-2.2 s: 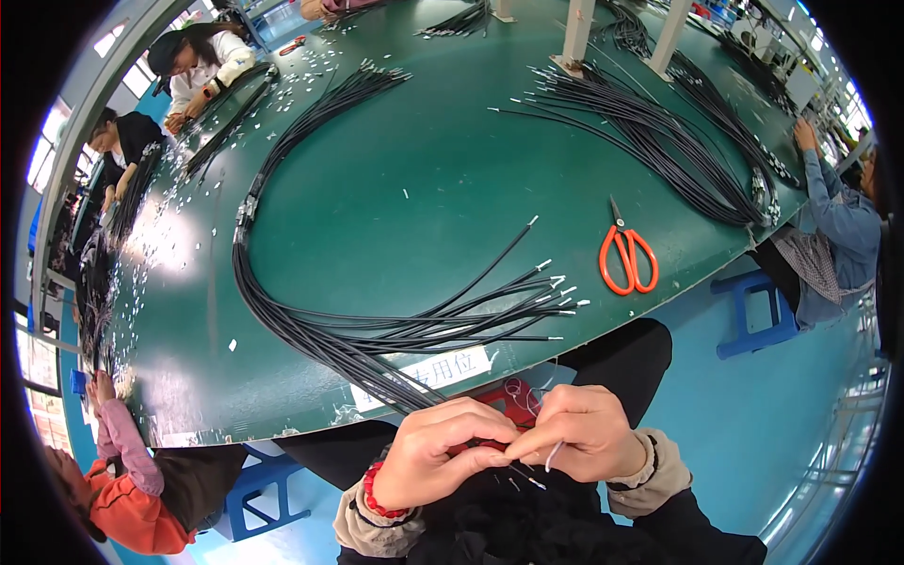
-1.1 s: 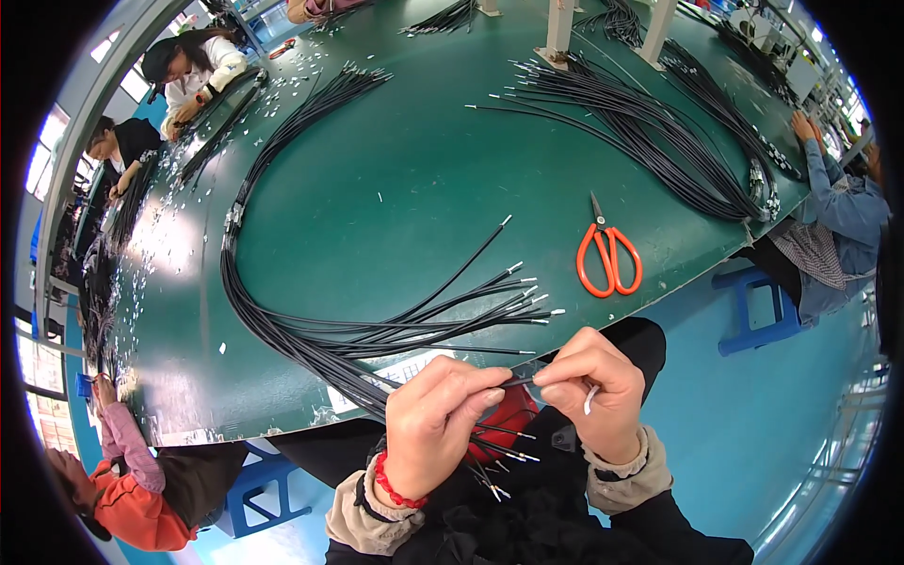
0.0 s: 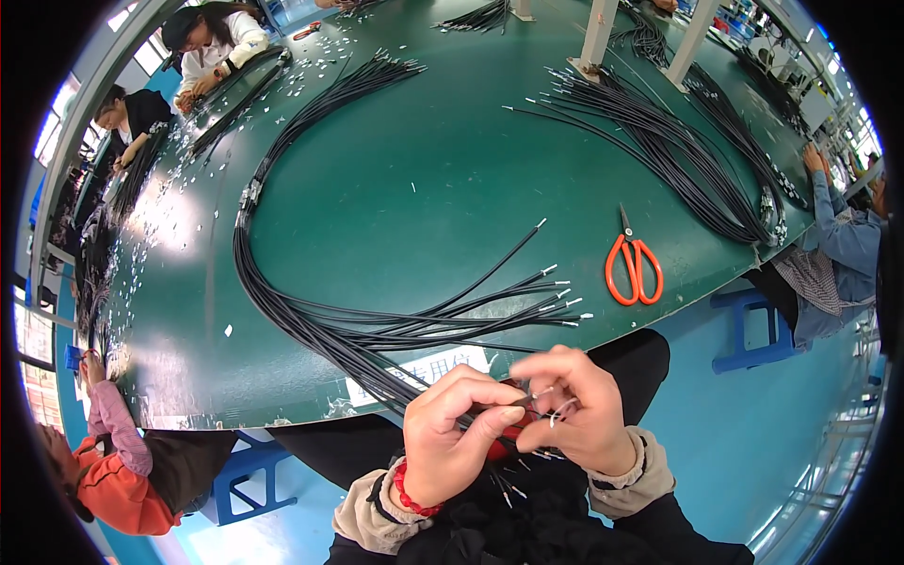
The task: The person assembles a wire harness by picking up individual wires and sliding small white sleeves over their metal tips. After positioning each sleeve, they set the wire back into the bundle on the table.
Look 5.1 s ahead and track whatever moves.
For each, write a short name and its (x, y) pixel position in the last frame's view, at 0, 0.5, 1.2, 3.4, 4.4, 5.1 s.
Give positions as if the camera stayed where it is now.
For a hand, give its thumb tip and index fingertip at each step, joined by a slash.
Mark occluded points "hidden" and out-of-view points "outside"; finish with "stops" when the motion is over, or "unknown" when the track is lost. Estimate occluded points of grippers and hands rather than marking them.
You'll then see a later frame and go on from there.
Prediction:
black wire with metal tip: (517, 404) (507, 412) (510, 413) (513, 415) (538, 415) (540, 428)
thin white sleeve strip: (559, 412) (545, 405) (543, 412) (534, 411) (552, 411) (553, 420)
left hand: (519, 412)/(513, 396) (523, 418)/(514, 404) (520, 416)/(513, 400) (503, 418)/(499, 414) (521, 419)/(520, 414) (521, 425)/(523, 415)
right hand: (510, 462)/(520, 373) (492, 488)/(511, 349) (544, 416)/(539, 385) (513, 428)/(542, 414) (524, 426)/(558, 415) (539, 432)/(568, 416)

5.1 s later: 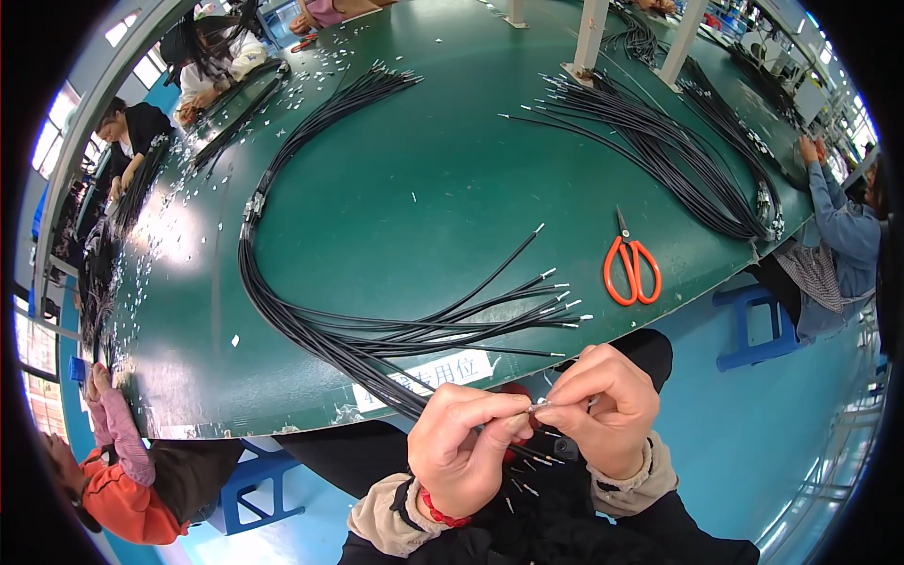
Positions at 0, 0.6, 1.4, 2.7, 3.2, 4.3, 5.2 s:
black wire with metal tip: (531, 408) (540, 412) (524, 428) (512, 425) (514, 430) (563, 448) (595, 360)
thin white sleeve strip: (545, 404) (566, 397) (577, 412) (577, 421) (578, 425) (611, 437) (671, 368)
left hand: (516, 410)/(517, 400) (533, 420)/(526, 406) (522, 431)/(526, 421) (510, 425)/(510, 414) (505, 429)/(509, 418) (562, 448)/(568, 440) (584, 365)/(590, 350)
right hand: (533, 416)/(559, 400) (535, 412)/(546, 385) (527, 435)/(544, 418) (516, 428)/(535, 413) (520, 429)/(541, 417) (574, 464)/(585, 425) (625, 386)/(630, 361)

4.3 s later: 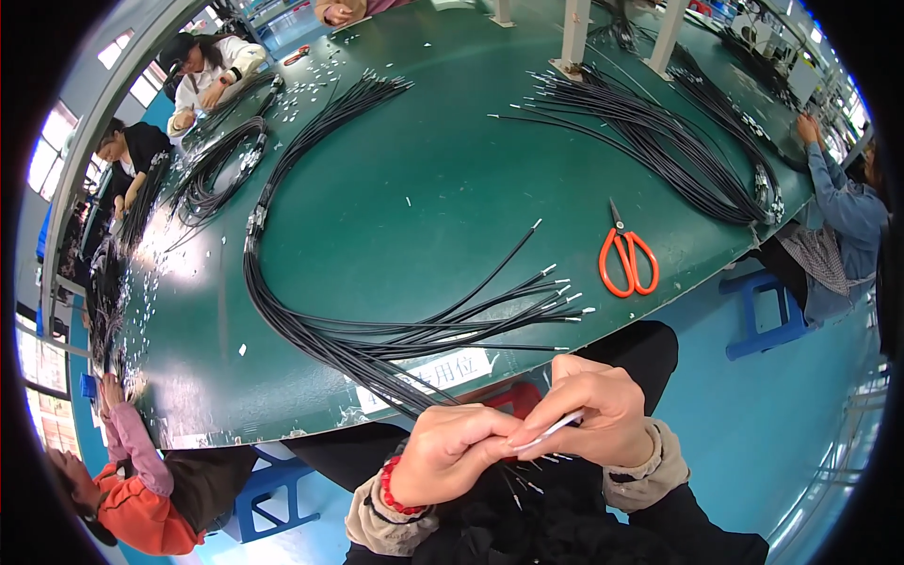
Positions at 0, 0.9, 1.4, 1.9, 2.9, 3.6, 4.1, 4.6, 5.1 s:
black wire with metal tip: (508, 438) (559, 353) (451, 366) (425, 366) (405, 363) (389, 372) (383, 366) (381, 353) (388, 346)
thin white sleeve strip: (554, 428) (636, 358) (490, 378) (464, 384) (435, 378) (399, 369) (391, 368) (390, 355) (406, 354)
left hand: (512, 438)/(519, 431) (550, 358)/(552, 343) (458, 368)/(452, 357) (443, 370)/(431, 364) (415, 370)/(403, 356) (391, 376)/(383, 363) (382, 372)/(373, 358) (382, 360)/(364, 346) (385, 355)/(369, 346)
right hand: (519, 453)/(522, 415) (586, 377)/(592, 352) (453, 378)/(457, 361) (438, 376)/(428, 358) (424, 381)/(424, 355) (393, 378)/(403, 366) (383, 377)/(399, 368) (382, 363)/(390, 354) (390, 355)/(400, 349)

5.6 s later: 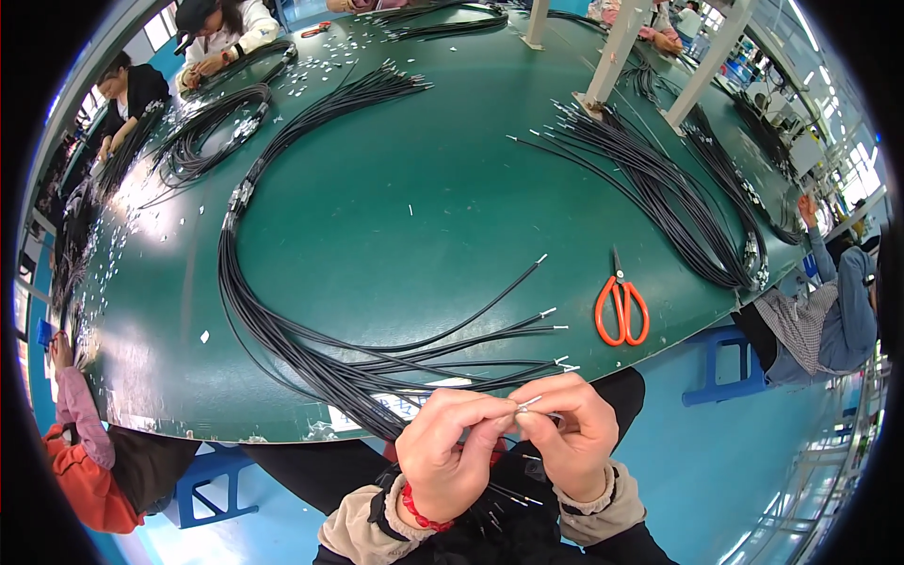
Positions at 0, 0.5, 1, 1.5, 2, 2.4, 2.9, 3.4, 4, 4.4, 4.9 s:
black wire with metal tip: (514, 410) (541, 406) (584, 399) (753, 491) (838, 374) (793, 398) (560, 427) (524, 430) (541, 448) (578, 448) hidden
thin white sleeve strip: (548, 417) (554, 402) (610, 387) (698, 397) (767, 400) (806, 399) (576, 422) (537, 427) (555, 448) (611, 444) (640, 470)
left hand: (505, 412)/(504, 402) (531, 407)/(531, 396) (561, 406)/(565, 397) (725, 490)/(735, 488) (824, 371)/(832, 365) (780, 399)/(788, 391) (560, 431)/(560, 418) (523, 431)/(520, 415) (537, 448)/(539, 438) (574, 451)/(571, 440) (613, 423)/(614, 405)
right hand: (515, 417)/(531, 407) (542, 409)/(556, 399) (579, 398)/(587, 382) (774, 479)/(777, 469) (845, 376)/(852, 369) (797, 399)/(810, 396) (562, 432)/(573, 417) (531, 430)/(540, 421) (547, 445)/(551, 440) (585, 463)/(585, 444) (623, 476)/(626, 468)

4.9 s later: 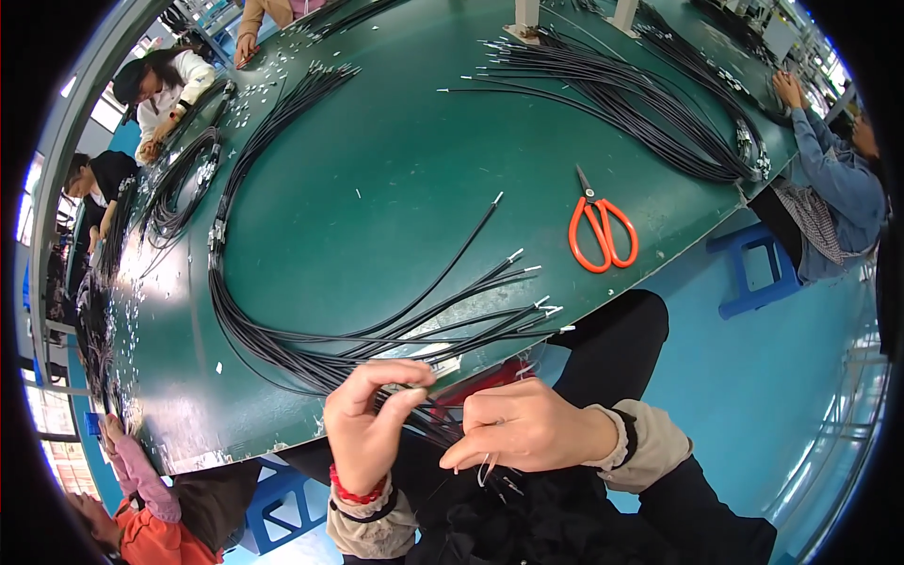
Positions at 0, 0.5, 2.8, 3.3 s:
black wire with metal tip: (516, 335) (495, 334) (330, 413) (336, 415)
thin white sleeve strip: (486, 466) (585, 393) (355, 407) (381, 426)
left hand: (437, 404)/(423, 383) (477, 347)/(481, 329) unknown
right hand: (463, 472)/(449, 464) (547, 421)/(535, 402) (352, 407)/(354, 399) (345, 439)/(379, 420)

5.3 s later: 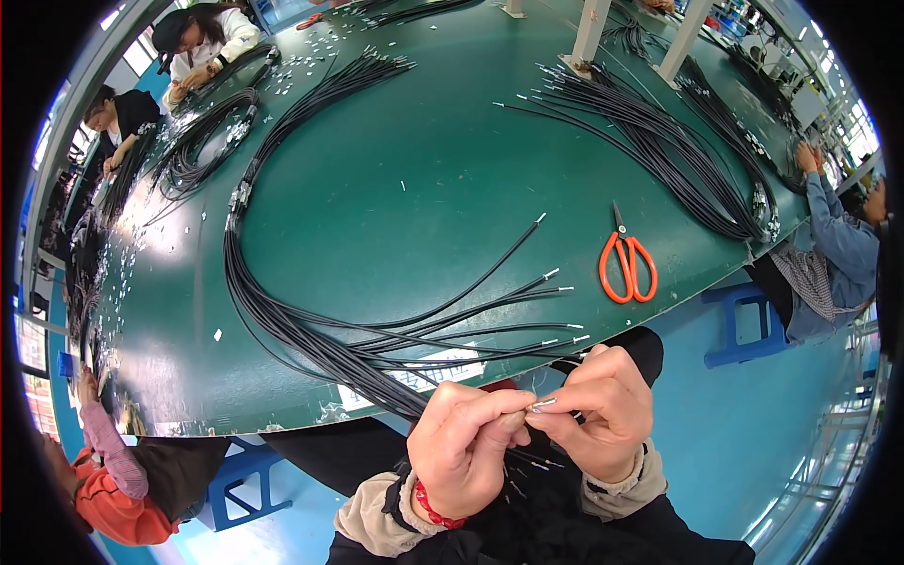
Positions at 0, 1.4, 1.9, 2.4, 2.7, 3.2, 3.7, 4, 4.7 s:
black wire with metal tip: (531, 408) (547, 414) (519, 415) (522, 433) (520, 446) (524, 445) hidden hidden hidden
black wire with metal tip: hidden hidden hidden hidden hidden hidden (634, 334) (641, 337) (587, 392)
thin white sleeve strip: (545, 405) (581, 399) (540, 414) (538, 429) (540, 444) (606, 439) (637, 432) (634, 428) (625, 415)
left hand: (516, 408)/(521, 395) (540, 415)/(537, 399) (520, 414)/(510, 403) (523, 438)/(522, 426) (518, 450)/(521, 442) (537, 446)/(540, 435) (610, 353)/(616, 340) (616, 343)/(627, 330) (572, 391)/(575, 380)
right hand: (522, 416)/(548, 402) (545, 424)/(561, 401) (527, 417)/(540, 405) (520, 435)/(529, 419) (522, 456)/(530, 438) (541, 478)/(538, 441) (606, 433)/(608, 418) (633, 451)/(628, 435) (572, 401)/(578, 383)

